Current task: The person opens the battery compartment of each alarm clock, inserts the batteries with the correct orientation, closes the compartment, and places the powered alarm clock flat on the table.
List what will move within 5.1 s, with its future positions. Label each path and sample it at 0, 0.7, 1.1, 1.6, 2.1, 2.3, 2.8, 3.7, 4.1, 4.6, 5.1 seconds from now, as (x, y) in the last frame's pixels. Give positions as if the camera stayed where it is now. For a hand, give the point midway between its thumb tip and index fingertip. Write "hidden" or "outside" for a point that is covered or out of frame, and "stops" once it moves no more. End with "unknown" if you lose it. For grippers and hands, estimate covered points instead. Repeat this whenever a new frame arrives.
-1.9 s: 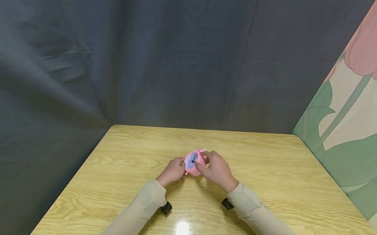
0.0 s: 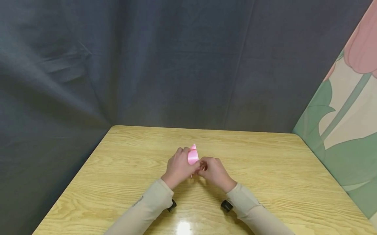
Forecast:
pink alarm clock: (193, 159) (190, 161) (190, 163) (190, 165) stops
left hand: (200, 157) (193, 155) (190, 160) (187, 164) stops
right hand: (201, 170) (198, 170) (195, 173) (192, 177) (194, 175) (196, 173) (195, 172) (196, 174) (196, 174) (197, 174) (199, 174)

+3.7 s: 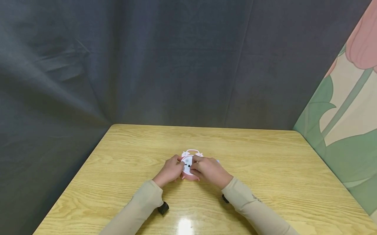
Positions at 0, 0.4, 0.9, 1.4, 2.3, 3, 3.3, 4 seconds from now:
white battery cover: (188, 170) (188, 170) (188, 170) (188, 168) (192, 164) (219, 156) (224, 160) (225, 161)
right hand: (196, 173) (196, 173) (197, 172) (200, 172) (203, 165) (228, 160) (234, 161) (233, 163)

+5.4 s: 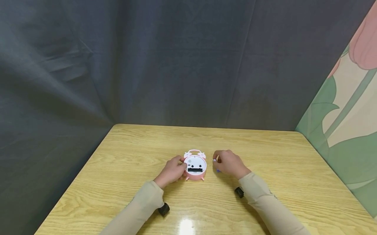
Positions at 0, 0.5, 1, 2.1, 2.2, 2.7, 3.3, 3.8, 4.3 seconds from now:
blue battery: (217, 166) (205, 162) hidden (195, 168) (195, 169) (199, 169) (198, 168) hidden hidden
right hand: (218, 161) (207, 158) (200, 164) (197, 172) (197, 172) (201, 161) (202, 158) stops

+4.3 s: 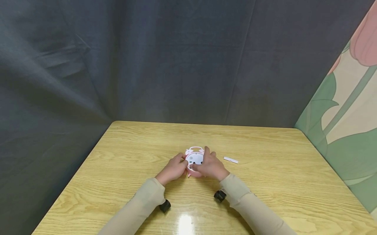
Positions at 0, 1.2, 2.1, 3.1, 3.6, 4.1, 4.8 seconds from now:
right hand: (204, 156) (206, 160) (204, 165) (230, 160) (235, 162) (233, 162) (231, 159)

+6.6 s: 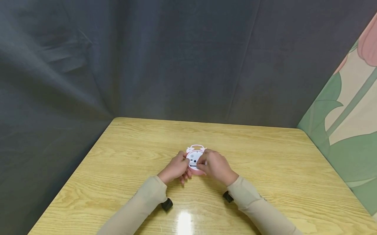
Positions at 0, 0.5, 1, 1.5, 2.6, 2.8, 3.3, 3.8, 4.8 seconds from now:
left hand: (194, 159) (194, 159) (194, 159) (196, 162) (192, 158) (192, 157) (192, 156) (201, 153) (196, 152)
right hand: (202, 166) (202, 166) (202, 166) (203, 161) (206, 164) (206, 162) (207, 158) (203, 158) (201, 159)

